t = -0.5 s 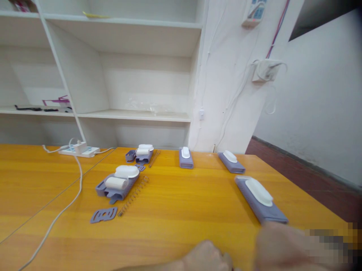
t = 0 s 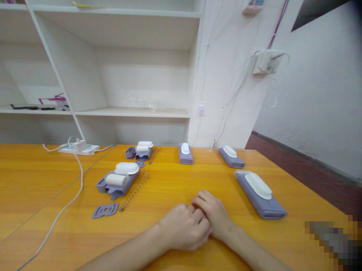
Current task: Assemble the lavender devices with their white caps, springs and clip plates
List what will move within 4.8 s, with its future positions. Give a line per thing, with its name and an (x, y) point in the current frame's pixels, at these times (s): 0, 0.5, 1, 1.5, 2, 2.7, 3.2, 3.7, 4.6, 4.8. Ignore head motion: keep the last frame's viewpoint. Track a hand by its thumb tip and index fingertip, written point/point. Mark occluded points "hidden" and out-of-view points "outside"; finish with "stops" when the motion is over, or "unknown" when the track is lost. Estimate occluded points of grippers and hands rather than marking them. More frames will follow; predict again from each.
left hand: (208, 231)/(202, 227) (185, 215)/(182, 216) (183, 215)/(186, 217) (177, 201)/(168, 210) (162, 186)/(157, 192) (166, 193)/(162, 195) (147, 163)/(141, 158) (142, 165)/(129, 155) stops
right hand: (200, 207)/(195, 209) (201, 206)/(192, 205) (202, 203)/(192, 200) (200, 197)/(204, 212) (197, 200)/(205, 215) (195, 209)/(199, 221) stops

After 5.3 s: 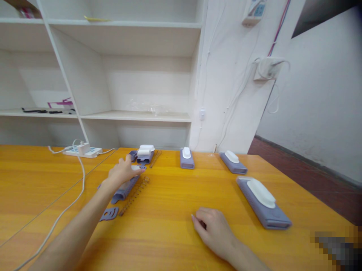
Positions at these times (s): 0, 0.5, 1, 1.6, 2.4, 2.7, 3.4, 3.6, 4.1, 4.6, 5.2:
white oval cap: (136, 169) (136, 169) (136, 169) (136, 170) (167, 177) (182, 183) (188, 182) (199, 179) (212, 178) (212, 177) (218, 177)
white roller: (118, 183) (118, 183) (118, 183) hidden hidden hidden (168, 180) (168, 176) (161, 171) stops
lavender device body with slots: (124, 189) (124, 189) (124, 189) (124, 189) (124, 189) (124, 189) (124, 189) (124, 189) (125, 187) (135, 169) (178, 190)
left hand: (144, 169)/(131, 159) (140, 161)/(128, 159) (138, 161)/(126, 159) (144, 169)/(129, 166) (173, 180)/(163, 172) (188, 190)/(179, 178) (175, 185)/(171, 178) (173, 179)/(170, 174) (139, 172)/(132, 167) (143, 167)/(136, 156) (178, 201)/(185, 180)
right hand: (195, 216)/(200, 228) (196, 216)/(201, 228) (196, 216)/(201, 229) (195, 217)/(200, 229) (196, 216)/(200, 229) (195, 212)/(199, 224) (189, 190)/(186, 183) (200, 186)/(198, 180) (206, 183)/(206, 175) (205, 184)/(206, 177) (205, 185)/(205, 184)

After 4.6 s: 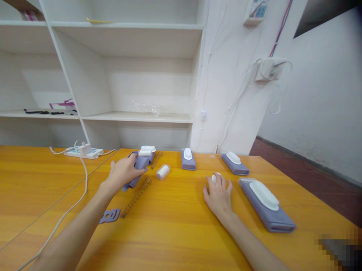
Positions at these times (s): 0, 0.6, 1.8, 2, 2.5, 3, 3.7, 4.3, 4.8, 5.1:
lavender device body with slots: (137, 170) (181, 192) (173, 188) stops
clear plastic roller cover: (166, 171) (166, 171) hidden hidden hidden hidden (159, 174) (160, 174) (160, 173) (164, 173)
left hand: (145, 168)/(138, 157) (181, 203)/(187, 181) (168, 168)/(165, 164) (167, 167)/(164, 164) (166, 165)/(166, 165) (166, 169)/(167, 164) (156, 182)/(163, 168) (160, 178)/(159, 170) (160, 179)/(160, 167) (163, 178)/(166, 167)
right hand: (208, 186)/(208, 178) (208, 187)/(208, 186) stops

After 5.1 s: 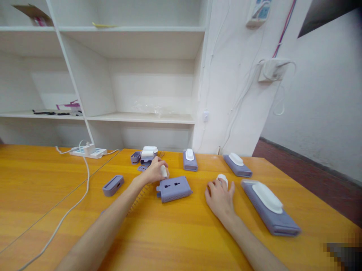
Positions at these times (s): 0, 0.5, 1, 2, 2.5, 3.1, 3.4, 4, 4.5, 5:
white roller: (164, 172) (165, 172) (165, 171) (167, 165) (197, 182) (205, 180) (201, 182) (199, 184) (198, 186) (198, 187)
lavender device body with slots: (175, 189) (175, 189) (175, 189) (175, 189) (175, 189) (174, 188) (180, 185) stops
left hand: (165, 178)/(168, 168) (165, 177)/(167, 168) (168, 179)/(166, 166) (169, 165)/(170, 163) (199, 175)/(197, 171) (189, 196)/(187, 183) (193, 197)/(194, 181) (195, 199)/(195, 183) (191, 197)/(195, 181) (194, 199)/(195, 184)
right hand: (208, 187)/(209, 188) (209, 188)/(209, 188) (209, 187)/(208, 188) (210, 187)/(208, 183) (193, 183)/(200, 167) (203, 179)/(208, 173) (200, 181)/(202, 173) (198, 182)/(197, 173) (192, 200)/(195, 176) (193, 199)/(195, 181)

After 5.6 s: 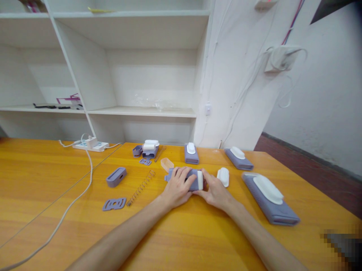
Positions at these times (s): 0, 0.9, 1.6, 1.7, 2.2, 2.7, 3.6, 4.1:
white roller: (200, 180) (201, 182) (200, 181) (200, 181) (199, 181) (198, 175) (166, 156) (168, 156)
lavender device body with slots: (184, 179) (185, 180) (184, 180) (184, 180) (184, 180) (188, 178) (168, 169) (169, 169)
left hand: (195, 190)/(197, 178) (194, 191)/(197, 177) (196, 191)/(197, 175) (196, 191)/(197, 176) (194, 191)/(197, 177) (196, 189)/(191, 166) (171, 164)/(163, 157) (173, 165)/(164, 157)
right hand: (195, 191)/(197, 174) (197, 192)/(199, 172) (196, 193)/(198, 174) (196, 192)/(198, 173) (196, 191)/(199, 169) (197, 190)/(197, 170) (188, 182)/(185, 172) (177, 174)/(178, 172)

